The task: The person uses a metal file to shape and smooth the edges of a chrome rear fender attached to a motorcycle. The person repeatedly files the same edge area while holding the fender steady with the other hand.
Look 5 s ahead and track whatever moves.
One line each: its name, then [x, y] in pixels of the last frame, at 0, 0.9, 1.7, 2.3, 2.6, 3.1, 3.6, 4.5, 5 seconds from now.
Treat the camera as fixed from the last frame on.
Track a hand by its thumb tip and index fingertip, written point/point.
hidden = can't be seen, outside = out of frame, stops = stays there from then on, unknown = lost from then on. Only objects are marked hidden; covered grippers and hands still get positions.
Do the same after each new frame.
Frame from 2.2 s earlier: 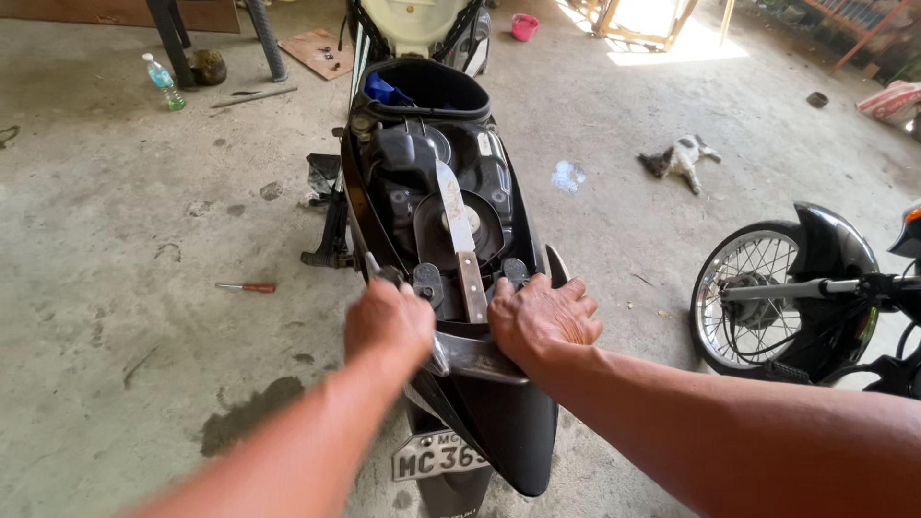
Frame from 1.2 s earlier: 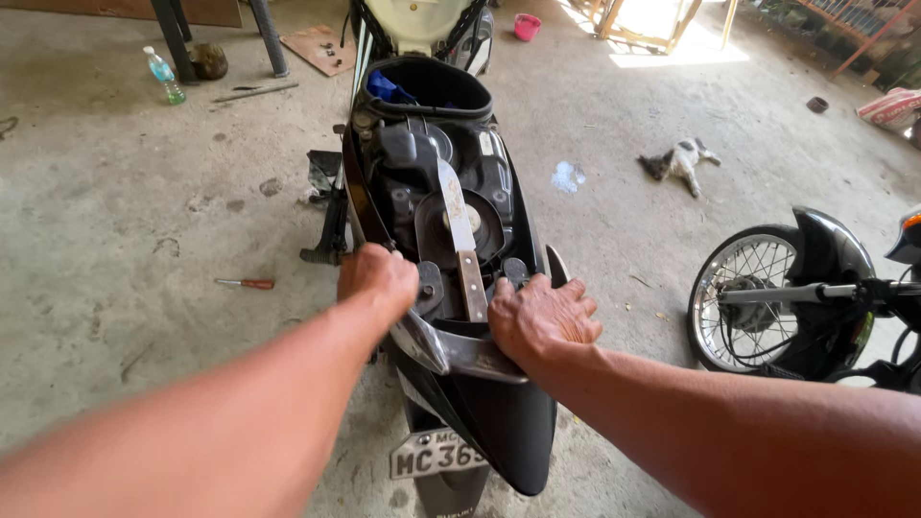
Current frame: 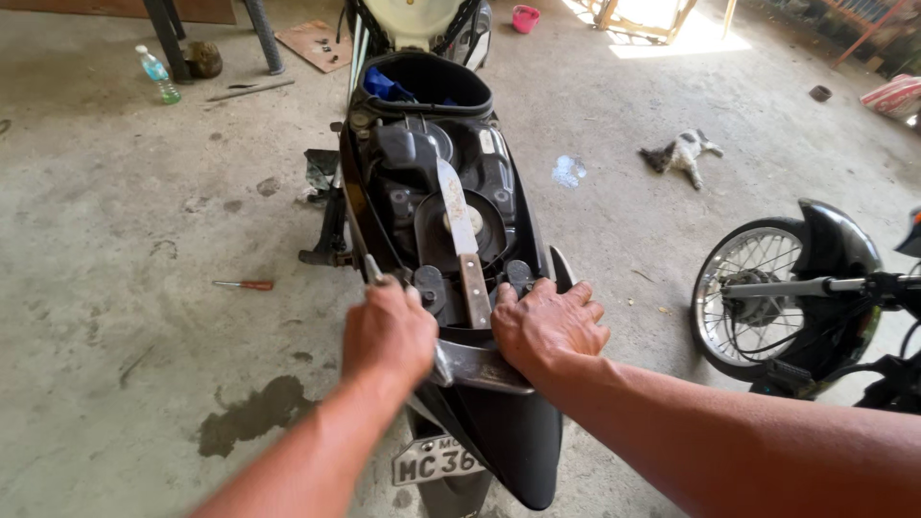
dark gray sandpaper piece: [394, 281] [385, 301] [368, 269] [393, 281] [383, 278] [367, 272] [370, 274] [375, 277] hidden
left hand: [401, 298]/[405, 322] [396, 311]/[399, 335] [390, 273]/[384, 298] [407, 293]/[398, 307] [380, 271]/[375, 292] [393, 277]/[383, 307] [406, 286]/[389, 306] [384, 279]/[383, 303] [383, 268]/[374, 295]
right hand: [504, 291]/[540, 304] [497, 297]/[536, 307] [502, 297]/[540, 309] [502, 290]/[542, 303] [495, 294]/[535, 305] [495, 306]/[538, 317] [495, 309]/[537, 319] [495, 303]/[535, 313] [498, 301]/[538, 315]

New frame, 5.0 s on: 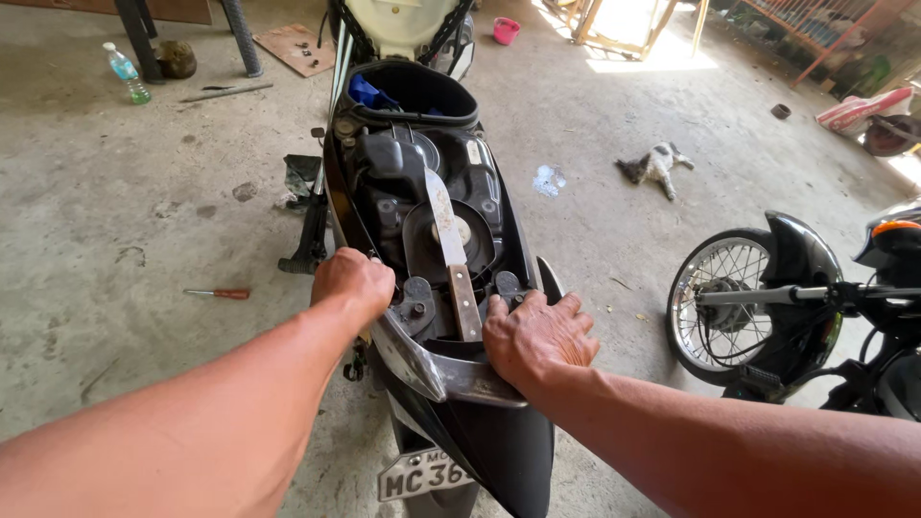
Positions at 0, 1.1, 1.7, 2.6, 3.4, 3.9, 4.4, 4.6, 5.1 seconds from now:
dark gray sandpaper piece: hidden [378, 273] [375, 274] [370, 276] [373, 277] [382, 271] [361, 212] [353, 190] [421, 237]
left hand: [381, 266]/[371, 293] [383, 291]/[377, 304] [375, 269]/[368, 288] [393, 279]/[388, 309] [394, 290]/[397, 320] [401, 294]/[372, 277] [383, 260]/[373, 276] [354, 194]/[348, 213] [401, 222]/[387, 216]
right hand: [495, 300]/[534, 312] [496, 295]/[533, 305] [495, 296]/[536, 306] [497, 294]/[536, 304] [497, 299]/[536, 311] [500, 293]/[540, 303] [501, 289]/[538, 293] [494, 288]/[534, 270] [456, 265]/[480, 238]

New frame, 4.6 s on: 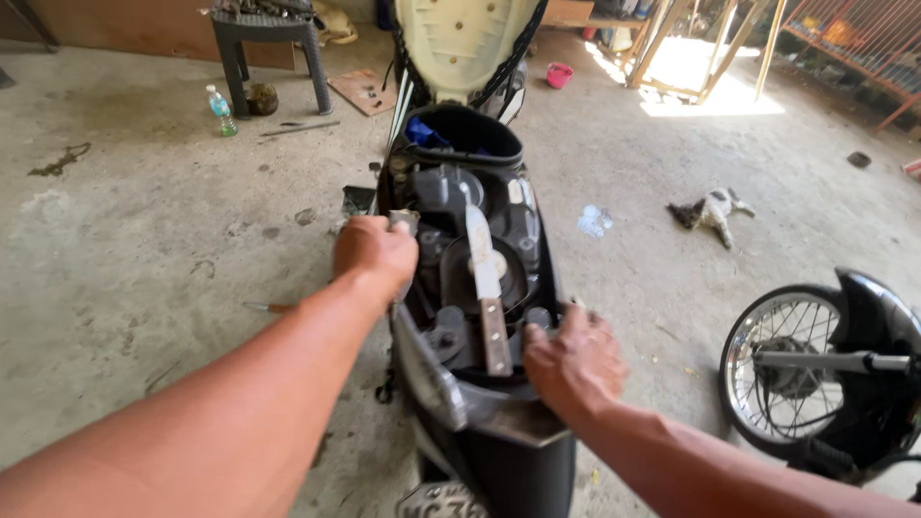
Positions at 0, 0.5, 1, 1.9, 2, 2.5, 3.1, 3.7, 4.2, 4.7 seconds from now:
knife with wooden handle: [486, 286] [500, 282] [526, 256] [445, 351] [444, 348] [443, 352] [451, 361] [450, 360] [455, 363] [465, 364]
dark gray sandpaper piece: [403, 223] [462, 269] [481, 275] [487, 281] stops
left hand: [402, 226]/[395, 244] [443, 255]/[429, 248] [447, 259]/[446, 252] [377, 326]/[388, 345] [376, 325]/[388, 343] [367, 336]/[385, 346] [374, 345]/[390, 355] [372, 346]/[390, 351] [378, 354]/[394, 361] [384, 354]/[403, 363]
right hand: [531, 324]/[571, 309] [494, 299]/[518, 274] [513, 253]/[514, 264] [462, 361]/[474, 373] [460, 360]/[472, 373] [462, 367]/[476, 379] [474, 372]/[480, 377] [476, 373]/[490, 382] [487, 383]/[500, 387] [487, 378]/[489, 380]

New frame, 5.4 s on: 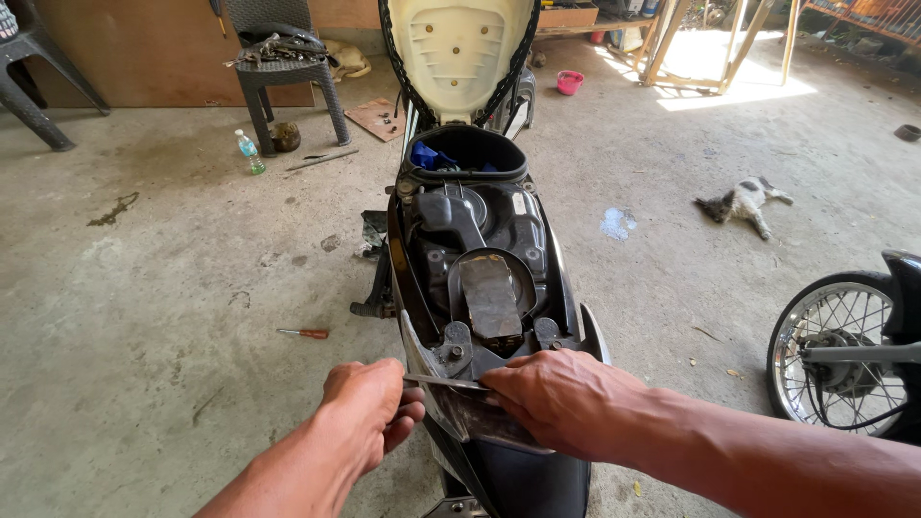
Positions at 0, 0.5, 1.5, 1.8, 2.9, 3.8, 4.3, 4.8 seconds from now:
knife with wooden handle: [466, 384] [465, 381] [455, 366] [464, 368] [455, 357] [462, 366] [465, 362] [457, 353]
left hand: [392, 382]/[404, 387] [391, 374]/[405, 381] [385, 352]/[404, 366] [389, 355]/[408, 366] [386, 347]/[405, 358] [389, 358]/[407, 367] [391, 352]/[409, 359] [389, 343]/[405, 350]
right hand: [495, 400]/[497, 396] [492, 399]/[498, 397] [475, 376]/[490, 384] [486, 381]/[496, 385] [471, 368]/[489, 381] [481, 376]/[500, 386] [484, 373]/[502, 384] [476, 366]/[488, 379]

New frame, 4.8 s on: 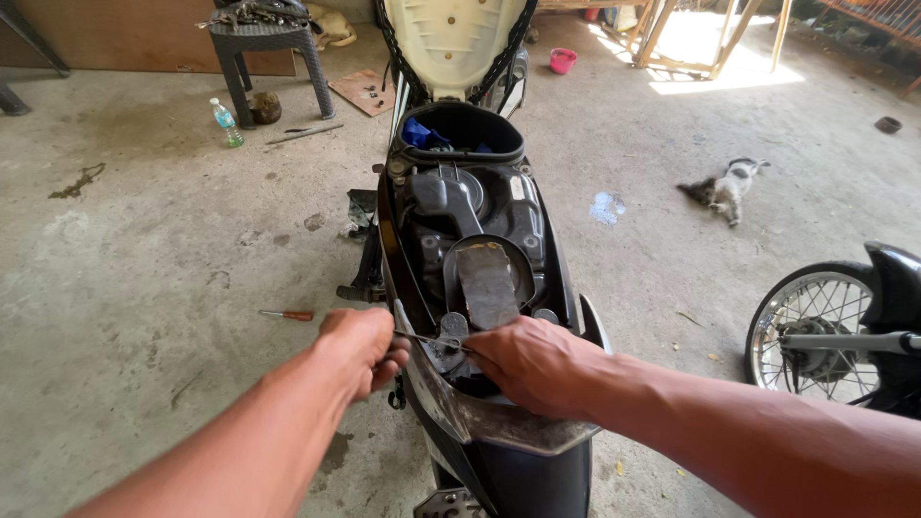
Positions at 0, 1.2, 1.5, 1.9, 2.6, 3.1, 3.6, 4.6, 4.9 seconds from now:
knife with wooden handle: [453, 344] [450, 352] [438, 332] [428, 320] [434, 322] [439, 321] [438, 320] [438, 321] [434, 314]
left hand: [381, 333]/[398, 340] [379, 340]/[397, 345] [375, 324]/[392, 329] [369, 316]/[386, 319] [373, 319]/[387, 323] [378, 317]/[391, 322] [378, 317]/[392, 324] [378, 322]/[393, 326] [376, 310]/[394, 316]
right hand: [474, 358]/[485, 372] [470, 360]/[478, 368] [452, 339]/[469, 352] [435, 328]/[456, 339] [437, 325]/[459, 340] [443, 324]/[469, 339] [446, 324]/[475, 344] [443, 325]/[471, 337] [442, 320]/[469, 337]

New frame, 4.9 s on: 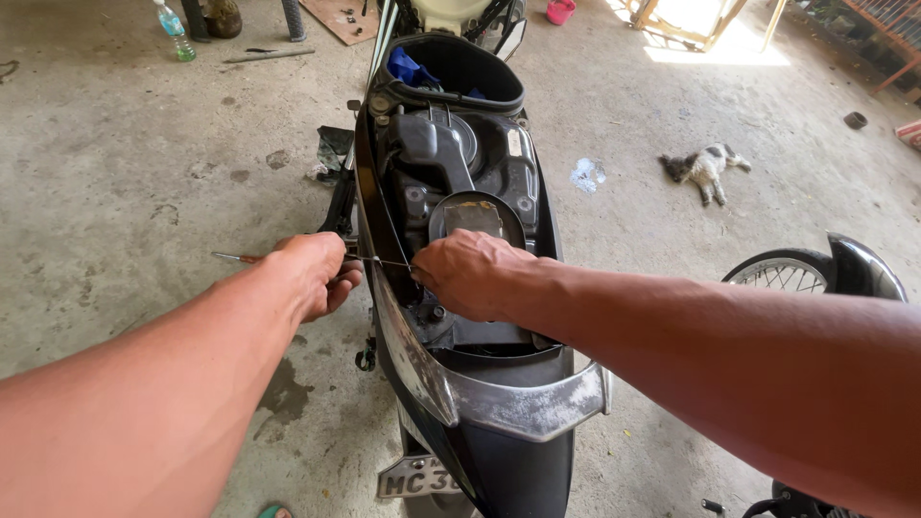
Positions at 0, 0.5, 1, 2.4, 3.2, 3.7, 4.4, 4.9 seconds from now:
knife with wooden handle: [404, 265] [411, 268] [412, 258] [430, 334] [418, 311] [420, 300] [407, 294] [443, 346]
left hand: [339, 255]/[359, 264] [342, 255]/[362, 266] [348, 256]/[365, 258] [343, 316]/[359, 332] [334, 297]/[357, 308] [339, 286]/[360, 299] [331, 280]/[352, 288] [359, 335]/[383, 359]
right hand: [415, 271]/[441, 292] [418, 276]/[444, 297] [418, 266]/[452, 285] [466, 353]/[455, 335] [447, 325]/[459, 335] [443, 313]/[459, 326] [431, 304]/[449, 318] [481, 365]/[480, 360]

